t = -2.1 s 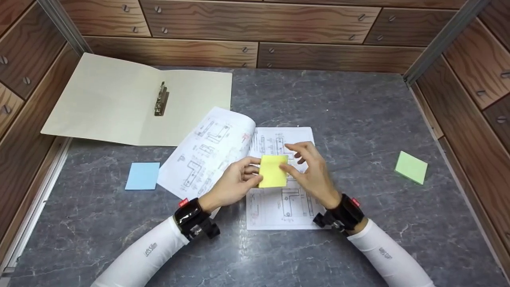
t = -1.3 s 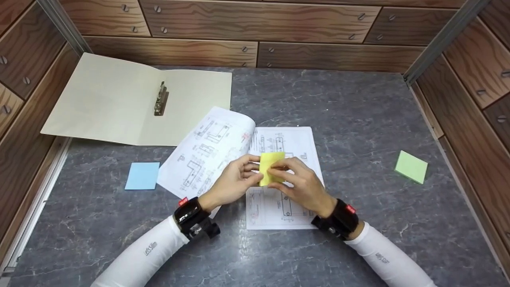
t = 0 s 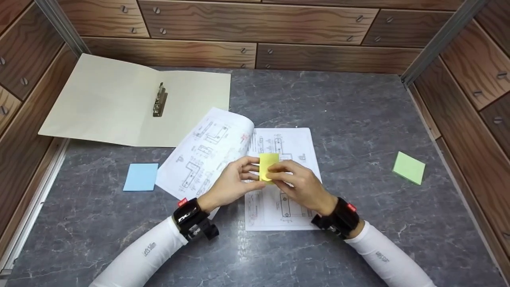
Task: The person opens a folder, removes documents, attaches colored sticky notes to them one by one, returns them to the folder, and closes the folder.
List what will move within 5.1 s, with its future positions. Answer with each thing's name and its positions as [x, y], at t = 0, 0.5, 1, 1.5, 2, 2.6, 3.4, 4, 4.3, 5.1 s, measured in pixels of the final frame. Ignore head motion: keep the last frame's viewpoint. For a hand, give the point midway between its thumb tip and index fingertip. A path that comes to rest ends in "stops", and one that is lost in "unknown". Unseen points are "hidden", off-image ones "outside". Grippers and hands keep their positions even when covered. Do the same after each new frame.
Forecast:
yellow sticky note pad: [268, 167] [267, 177] [269, 179] [269, 181] [269, 183] [268, 184] [262, 182] [253, 180] [227, 181] [151, 204]
single yellow sticky note: hidden [269, 165] [270, 166] [273, 170] [278, 170] [282, 169] [287, 163] [288, 159] [298, 153] [300, 155]
left hand: [273, 176] [269, 174] [269, 178] [268, 179] [268, 180] [267, 180] [260, 179] [250, 180] [226, 180] [151, 199]
right hand: [278, 181] [280, 178] [285, 171] [290, 168] [293, 168] [299, 165] [304, 162] [306, 159] [315, 154] [316, 158]

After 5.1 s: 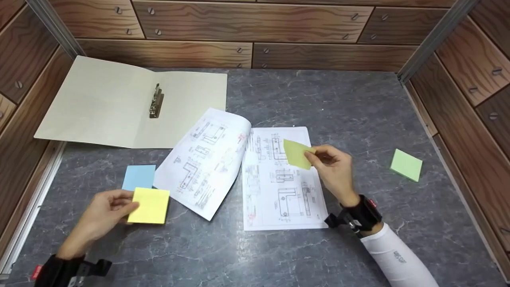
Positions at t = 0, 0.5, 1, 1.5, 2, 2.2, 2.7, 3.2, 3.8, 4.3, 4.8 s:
yellow sticky note pad: [149, 206] [133, 211] stops
single yellow sticky note: [297, 154] [298, 154] [299, 155] [299, 155] [296, 153] [295, 153] [290, 152] [288, 152] [287, 144] stops
left hand: [149, 201] [133, 209] [133, 208] [155, 189] [224, 183] [242, 187] [269, 195] [268, 201] stops
right hand: [313, 157] [314, 157] [315, 157] [314, 158] [310, 157] [310, 156] [306, 157] [302, 158] [300, 148] [300, 145] [297, 154]

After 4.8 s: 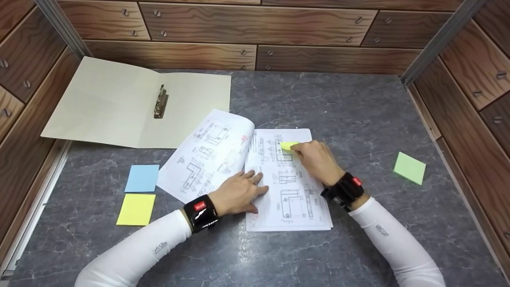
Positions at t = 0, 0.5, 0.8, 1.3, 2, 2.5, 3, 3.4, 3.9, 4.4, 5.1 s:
left hand: [271, 203] [270, 203] [271, 203] [271, 203] [270, 203] [271, 203] [271, 203] [271, 203] [271, 203] [264, 189] [208, 159]
right hand: [300, 156] [295, 161] [295, 165] [292, 166] [287, 159] [297, 161] [308, 163] [313, 164] [309, 161] [311, 159] [321, 167]

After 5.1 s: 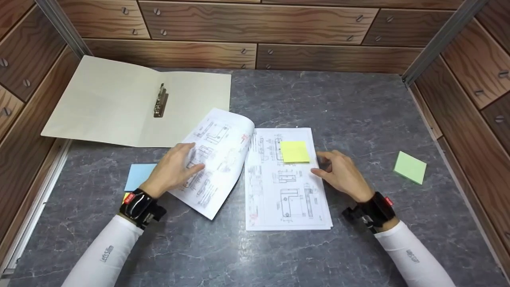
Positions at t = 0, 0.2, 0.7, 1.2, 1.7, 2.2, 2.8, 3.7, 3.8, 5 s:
set of white technical drawing sheets: [252, 171] [252, 171] [251, 171] [252, 171] [251, 171] [252, 172] [253, 172] [257, 173] [260, 173] [276, 174]
left hand: [208, 158] [198, 158] [192, 157] [194, 160] [202, 159] [203, 156] [209, 162] [222, 165] [225, 165] [256, 169]
right hand: [321, 166] [322, 169] [320, 177] [320, 177] [320, 176] [320, 176] [321, 176] [321, 176] [321, 176] [324, 171]

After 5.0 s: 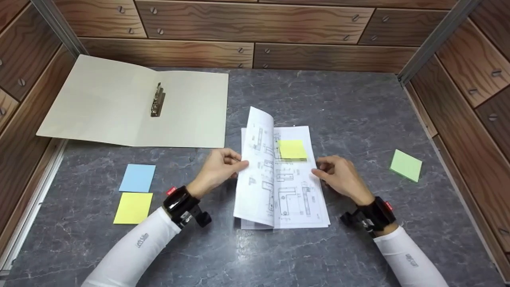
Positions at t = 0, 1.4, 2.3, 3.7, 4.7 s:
left hand: [253, 168] [291, 174] [292, 188] [261, 198] [259, 196]
right hand: [321, 169] [293, 168] [302, 179] [321, 191] [327, 180]

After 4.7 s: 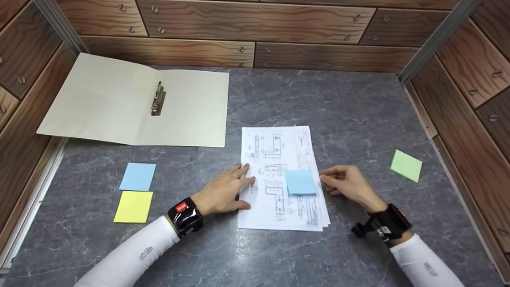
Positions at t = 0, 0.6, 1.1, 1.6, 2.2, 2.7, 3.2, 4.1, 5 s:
left hand: [259, 195] [252, 203] stops

